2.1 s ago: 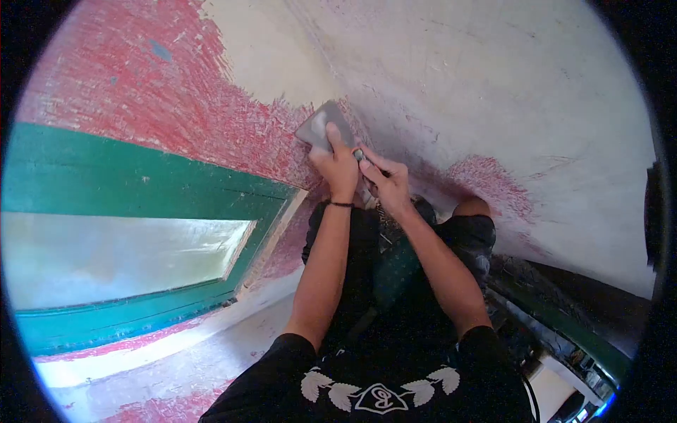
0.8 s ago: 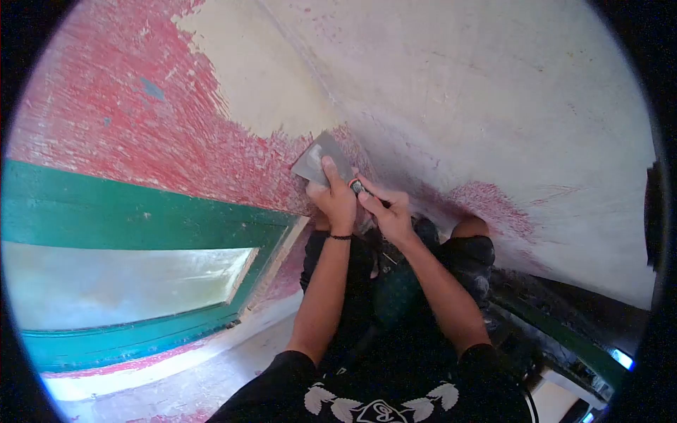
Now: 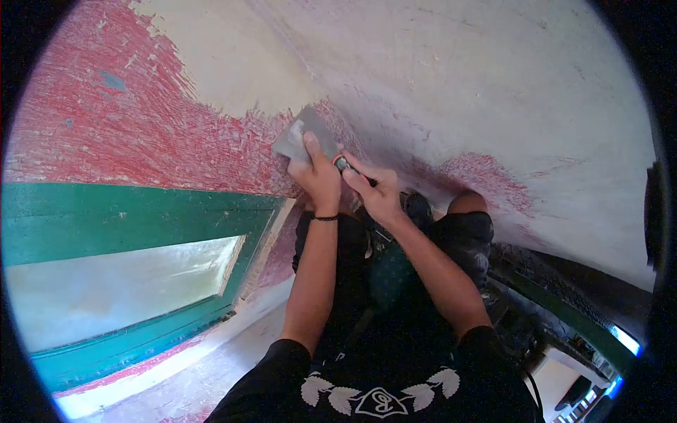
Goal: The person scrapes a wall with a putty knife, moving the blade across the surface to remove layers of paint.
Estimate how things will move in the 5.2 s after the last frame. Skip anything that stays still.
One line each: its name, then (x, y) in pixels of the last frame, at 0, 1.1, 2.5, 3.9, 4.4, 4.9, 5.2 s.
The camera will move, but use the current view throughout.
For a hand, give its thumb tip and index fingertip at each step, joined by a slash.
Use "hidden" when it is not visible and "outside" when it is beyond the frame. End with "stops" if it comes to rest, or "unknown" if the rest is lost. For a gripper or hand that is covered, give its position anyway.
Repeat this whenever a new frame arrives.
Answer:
putty knife with black and orange handle: (318, 147) (317, 143) (319, 149) (317, 144) (318, 122) (324, 163) (323, 164)
left hand: (308, 133)/(315, 132) (305, 132)/(319, 134) (309, 138)/(319, 140) (308, 134)/(320, 136) (312, 107)/(320, 119) (304, 151)/(310, 147) (293, 150)/(301, 146)
right hand: (346, 173)/(345, 149) (347, 171)/(344, 150) (347, 176)/(345, 154) (349, 169)/(345, 149) (348, 155)/(345, 133) (360, 184)/(354, 162) (361, 195)/(359, 166)

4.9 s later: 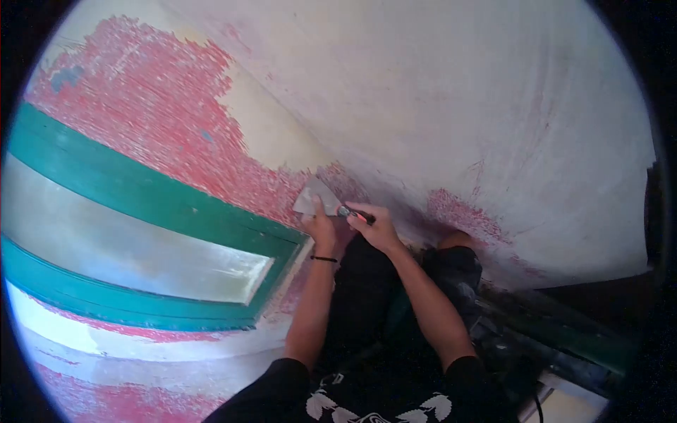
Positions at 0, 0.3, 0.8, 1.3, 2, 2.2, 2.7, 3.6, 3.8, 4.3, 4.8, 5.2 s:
right hand: (351, 219)/(349, 204) (349, 224)/(348, 205) (355, 220)/(358, 202) (352, 210)/(356, 200) (348, 213)/(353, 207) (349, 211)/(351, 196) (336, 221)/(341, 209) (334, 221)/(339, 212) (341, 222)/(344, 211) (348, 218)/(350, 207) (345, 223)/(347, 212) (342, 213)/(344, 201)

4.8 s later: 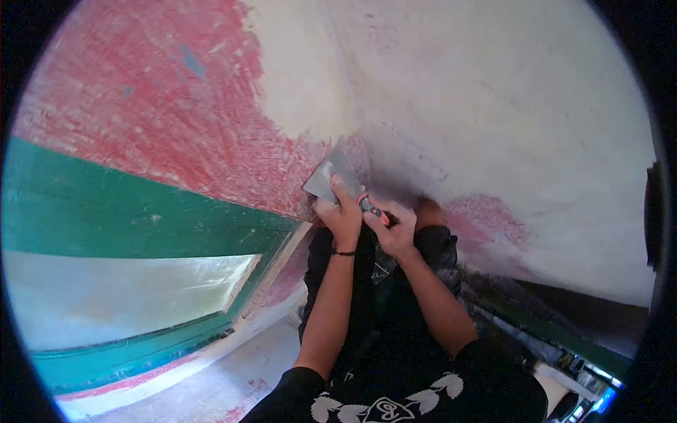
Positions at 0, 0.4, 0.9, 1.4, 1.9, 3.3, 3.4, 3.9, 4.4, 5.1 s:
putty knife with black and orange handle: (345, 187) (350, 180) (354, 150) (348, 182) (348, 155) (344, 183) (344, 180) (345, 182) (340, 187) (351, 150)
left hand: (335, 177)/(343, 180) (338, 165)/(350, 169) (346, 139)/(344, 139) (338, 170)/(345, 170) (340, 146)/(345, 149) (334, 168)/(346, 172) (336, 165)/(346, 170) (334, 172)/(347, 175) (331, 178)/(341, 180) (344, 138)/(348, 143)
right hand: (369, 216)/(372, 202) (372, 205)/(376, 190) (373, 185)/(378, 171) (371, 211)/(375, 197) (369, 193)/(374, 176) (367, 213)/(369, 196) (368, 210)/(370, 194) (369, 214)/(369, 197) (362, 220)/(365, 204) (372, 189)/(373, 175)

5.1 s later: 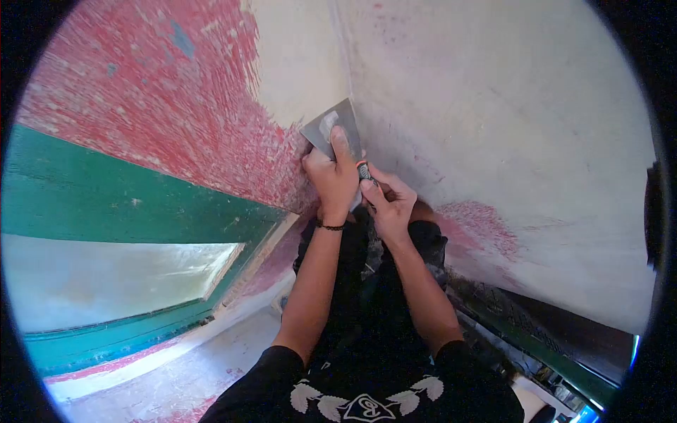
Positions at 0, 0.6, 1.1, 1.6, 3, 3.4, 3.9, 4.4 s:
putty knife with black and orange handle: (345, 144) (333, 176) (332, 181) (337, 167) (336, 167) (330, 180) (330, 173) (333, 173)
left hand: (338, 130)/(343, 136) (324, 166)/(335, 171) (323, 171)/(329, 172) (329, 157)/(336, 161) (326, 155)/(333, 158) (323, 169)/(329, 170) (321, 165)/(329, 168) (323, 158)/(331, 162)
right hand: (363, 186)/(365, 171) (354, 213)/(356, 195) (356, 216)/(356, 200) (360, 203)/(362, 186) (356, 203)/(358, 188) (353, 214)/(354, 198) (352, 209)/(355, 193) (354, 206)/(356, 191)

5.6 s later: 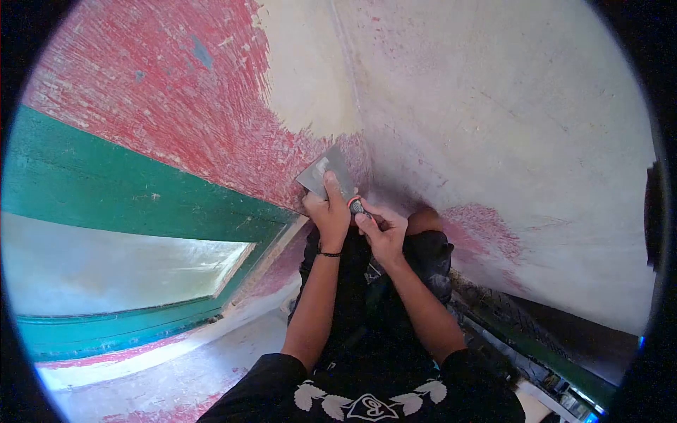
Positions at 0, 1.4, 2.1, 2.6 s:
putty knife with black and orange handle: (337, 185) (336, 179) (345, 163) (346, 160)
left hand: (331, 173)/(342, 179) (330, 166)/(340, 171) (336, 150)/(344, 154) (339, 145)/(345, 151)
right hand: (359, 218)/(361, 203) (359, 214)/(361, 198) (366, 200)/(368, 186) (367, 197)/(369, 182)

